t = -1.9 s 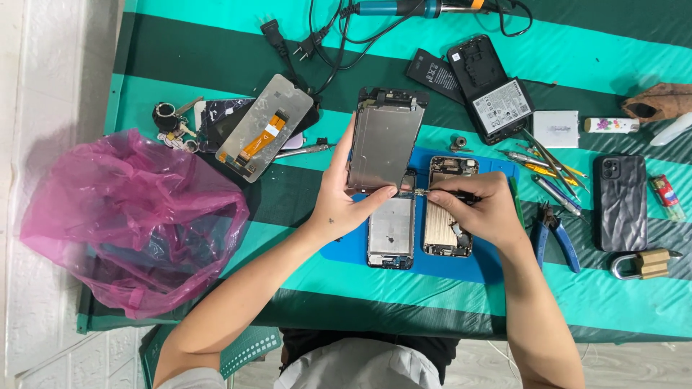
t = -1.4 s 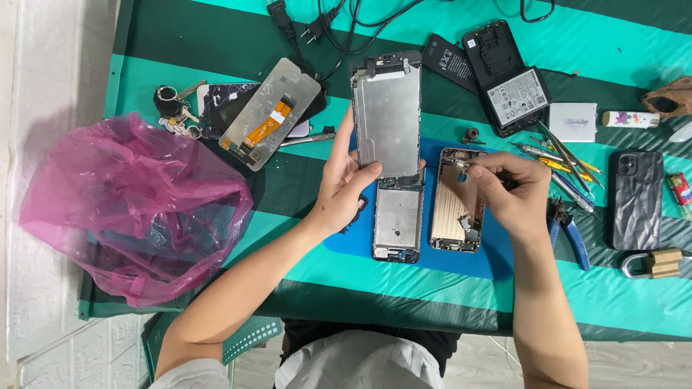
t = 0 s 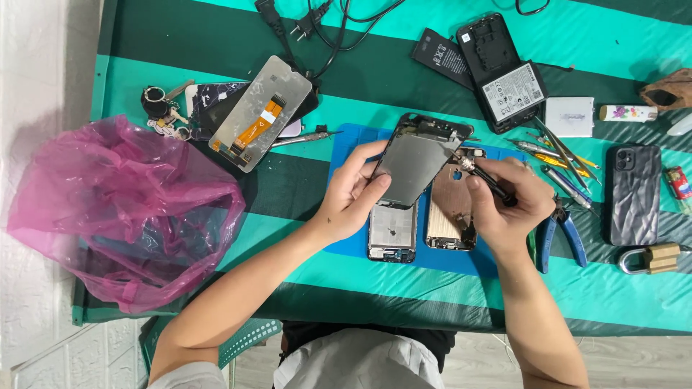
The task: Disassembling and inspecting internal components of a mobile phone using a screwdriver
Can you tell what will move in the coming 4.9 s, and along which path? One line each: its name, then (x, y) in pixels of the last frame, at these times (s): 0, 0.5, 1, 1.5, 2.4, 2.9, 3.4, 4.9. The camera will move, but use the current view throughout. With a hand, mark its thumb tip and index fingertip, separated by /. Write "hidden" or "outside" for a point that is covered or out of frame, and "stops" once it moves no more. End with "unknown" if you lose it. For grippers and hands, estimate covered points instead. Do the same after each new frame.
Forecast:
phone screen assembly with grey metal backplate: (417, 160) (417, 167) (392, 186) (390, 173) (390, 185) (390, 190) (395, 216) (396, 189)
black and silver precision screwdriver: (484, 178) (478, 185) (495, 202) (485, 202) (461, 206) (458, 204) (458, 218) (454, 198)
left hand: (387, 179)/(392, 142) (389, 179)/(397, 152) (388, 185)/(374, 176) (387, 179)/(366, 185) (396, 185)/(398, 194) (390, 189)/(409, 174) (393, 211)/(414, 196) (377, 186)/(412, 165)
right hand: (467, 175)/(476, 162) (460, 176)/(467, 169) (477, 191)/(490, 196) (471, 199)/(480, 198) (451, 199)/(451, 190) (452, 199)/(449, 191) (466, 213)/(452, 207) (471, 191)/(465, 173)

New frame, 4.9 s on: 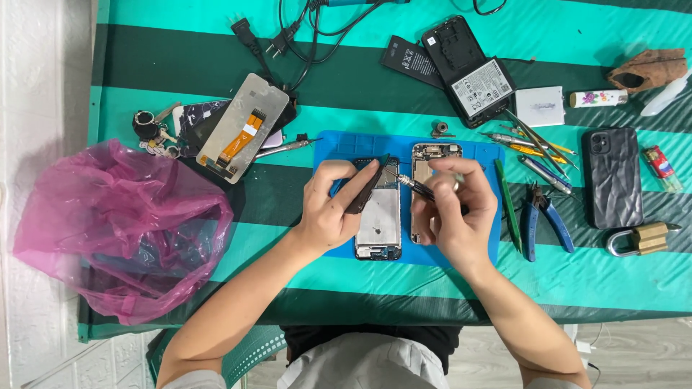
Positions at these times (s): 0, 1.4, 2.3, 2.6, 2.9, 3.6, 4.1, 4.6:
right hand: (439, 183)/(432, 166) (436, 181)/(437, 139) (434, 187)/(439, 145) (425, 192)/(446, 143) (428, 185)/(440, 156) (444, 181)/(432, 163) (425, 197)/(437, 148) (430, 187)/(428, 158)

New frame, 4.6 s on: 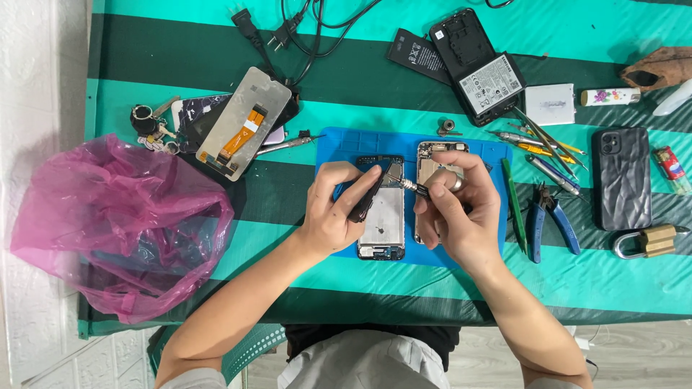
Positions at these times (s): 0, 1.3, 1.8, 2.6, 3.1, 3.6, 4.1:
phone screen assembly with grey metal backplate: (365, 193) (341, 184) (347, 187) (352, 196) (350, 205) (353, 210) (353, 210)
black and silver precision screwdriver: (422, 190) (434, 204) (431, 199) (411, 212) (402, 219) stops
left hand: (357, 190)/(380, 167) (346, 184)/(349, 160) (348, 188)/(353, 165) (360, 193)/(363, 174) (360, 195)/(361, 189) stops
right hand: (436, 188)/(435, 158) (427, 209)/(446, 180) (428, 207)/(439, 186) (398, 211)/(409, 199) (387, 218)/(400, 210) stops

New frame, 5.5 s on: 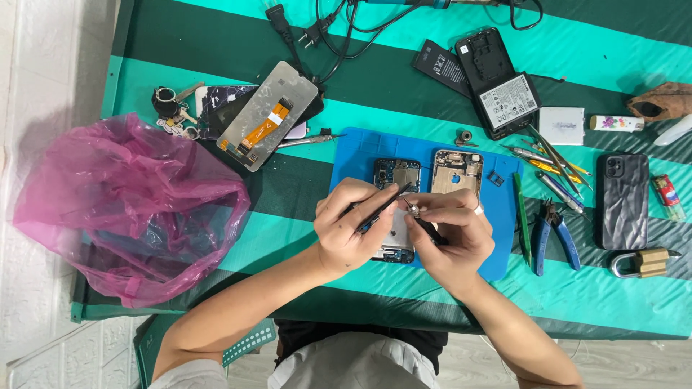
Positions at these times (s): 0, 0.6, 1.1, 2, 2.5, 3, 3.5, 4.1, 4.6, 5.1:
phone screen assembly with grey metal backplate: (382, 210) (383, 209) (383, 210) (384, 206) (386, 203) (388, 203) (384, 198) stops
black and silver precision screwdriver: (425, 225) (425, 223) (426, 224) (439, 227) (440, 220) (443, 213) stops
left hand: (388, 198)/(396, 190) (389, 199)/(397, 191) (389, 199)/(398, 191) (385, 194)/(404, 192) (383, 189)/(406, 185) (387, 185)/(412, 182) (386, 192)/(402, 172) stops
right hand: (408, 215)/(424, 215) (406, 214)/(422, 216) (407, 215)/(422, 216) (420, 219)/(428, 211) (419, 207)/(436, 209) (427, 199)/(438, 200) (424, 198)/(428, 194) (412, 196)/(436, 178) (418, 198)/(432, 198) (433, 195)/(424, 199)

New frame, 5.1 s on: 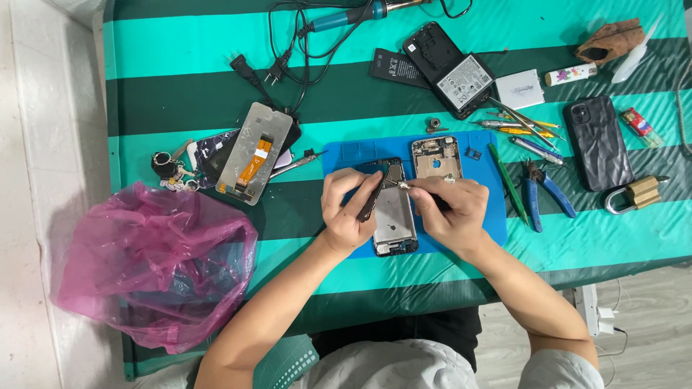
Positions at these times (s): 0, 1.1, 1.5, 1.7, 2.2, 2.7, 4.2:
phone screen assembly with grey metal backplate: (370, 193) (372, 194) (349, 187) (329, 158) (360, 173) (410, 123) (415, 120)
black and silver precision screwdriver: (424, 194) (425, 193) (428, 184) (439, 178) (420, 188) (445, 158) (451, 166)
left hand: (367, 193)/(382, 173) (370, 195)/(386, 173) (359, 177)/(360, 160) (331, 164)/(328, 161) (363, 170)/(355, 160) (372, 178)/(372, 148) (367, 178)/(372, 152)
right hand: (414, 182)/(408, 188) (403, 189)/(405, 189) (416, 182)/(417, 182) (427, 172)/(428, 169) (395, 194)/(398, 191) (429, 163)/(431, 167) (426, 166)/(431, 168)

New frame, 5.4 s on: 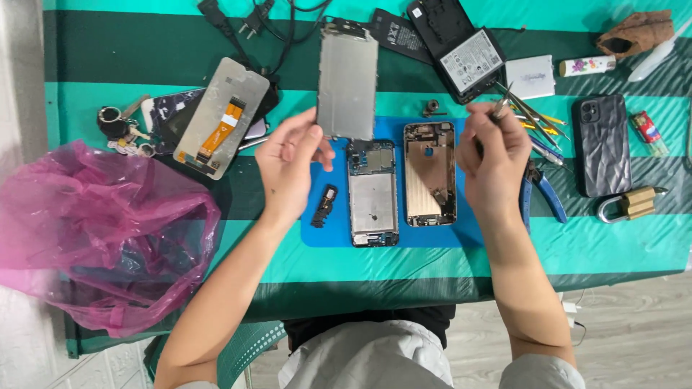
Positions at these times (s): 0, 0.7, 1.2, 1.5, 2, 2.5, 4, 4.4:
phone screen assembly with grey metal backplate: (347, 81) (325, 79) stops
black and silver precision screwdriver: (492, 121) (475, 125) (451, 129) (465, 147) (467, 193) (454, 183) stops
small black phone speaker module: (323, 205) (323, 205) (323, 205) (323, 205) (323, 205) (326, 197) (357, 190) (321, 166)
left hand: (318, 131)/(318, 112) (304, 112)/(285, 73) (329, 126)/(294, 77) (317, 133)/(329, 121) (337, 204)/(322, 186) (330, 202)/(335, 191) (359, 197)/(344, 193) (321, 180)/(327, 157)
right hand: (475, 114)/(467, 105) (493, 123)/(471, 97) (475, 124)/(469, 110) (488, 137)/(487, 120) (480, 176)/(477, 141) (471, 138)/(485, 113) (368, 202)/(375, 190) (438, 131)/(435, 133)

